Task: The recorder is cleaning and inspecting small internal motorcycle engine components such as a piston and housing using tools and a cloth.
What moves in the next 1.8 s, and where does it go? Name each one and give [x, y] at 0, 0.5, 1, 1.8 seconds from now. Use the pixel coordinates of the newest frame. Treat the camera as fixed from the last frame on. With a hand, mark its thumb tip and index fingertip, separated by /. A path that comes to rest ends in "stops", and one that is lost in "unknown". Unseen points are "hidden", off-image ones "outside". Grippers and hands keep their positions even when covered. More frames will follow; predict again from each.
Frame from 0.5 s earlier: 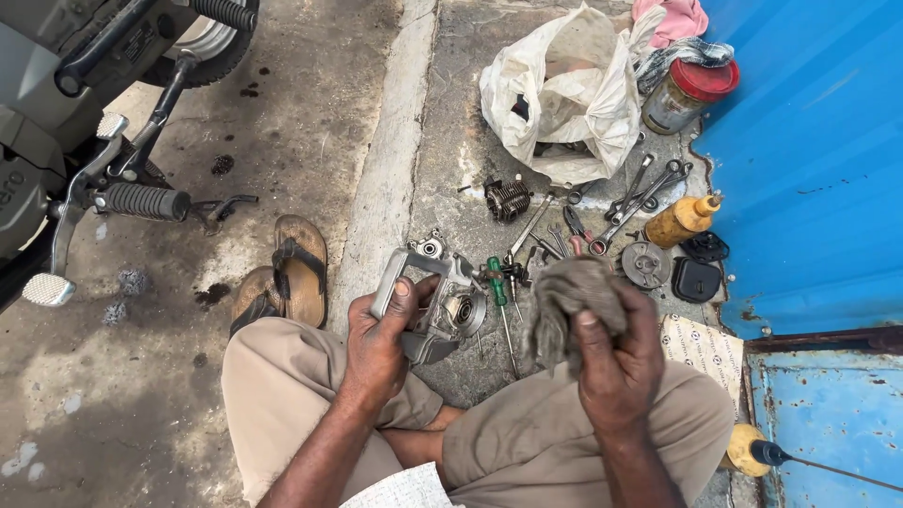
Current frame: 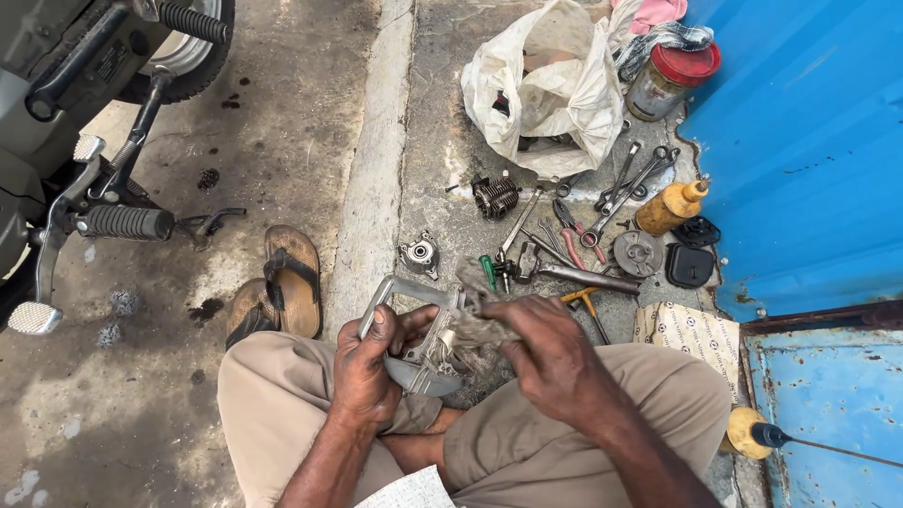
silver metal engine housing: [419, 337] [417, 342] [428, 329] [394, 319]
dirty grey cloth: [476, 322] [460, 320] [493, 299] [438, 332]
left hand: [372, 308]/[385, 342] [358, 313]/[373, 349] [363, 282]/[386, 325] [342, 291]/[365, 326]
right hand: [511, 332]/[498, 305] [479, 358]/[472, 306] [492, 359]/[502, 310] [440, 406]/[433, 374]

